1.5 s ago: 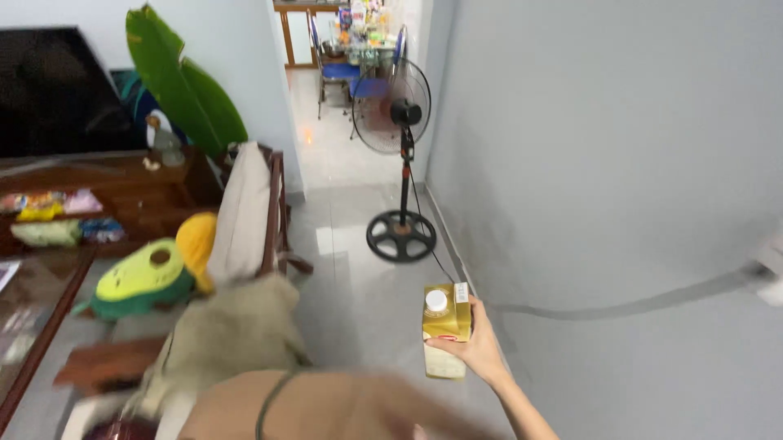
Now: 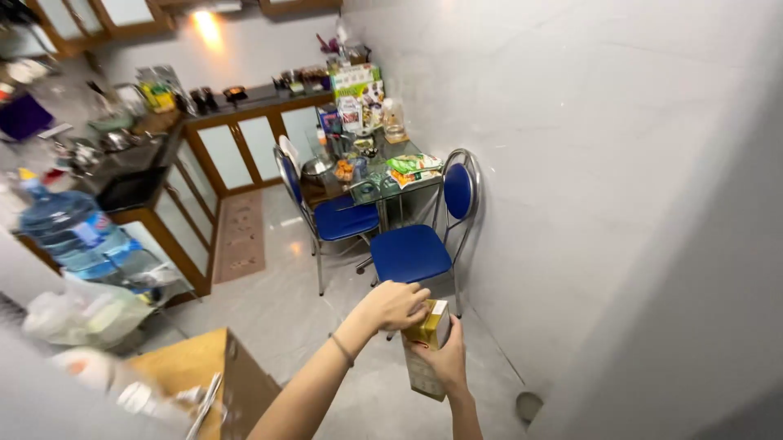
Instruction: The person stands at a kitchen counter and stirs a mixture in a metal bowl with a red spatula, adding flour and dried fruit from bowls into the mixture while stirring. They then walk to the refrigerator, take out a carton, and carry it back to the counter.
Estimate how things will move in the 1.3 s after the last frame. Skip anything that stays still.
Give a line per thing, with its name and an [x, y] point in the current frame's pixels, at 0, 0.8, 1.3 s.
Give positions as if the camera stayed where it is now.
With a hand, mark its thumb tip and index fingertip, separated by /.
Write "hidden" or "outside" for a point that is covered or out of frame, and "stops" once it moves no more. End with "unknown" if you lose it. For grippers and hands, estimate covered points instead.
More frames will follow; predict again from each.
gold carton with white cap: [427, 347] [310, 221] [252, 190]
left hand: [425, 310]/[420, 299] [307, 208]/[296, 206] [244, 171]/[242, 169]
right hand: [408, 343]/[441, 315] [301, 233]/[317, 204] [241, 194]/[263, 176]

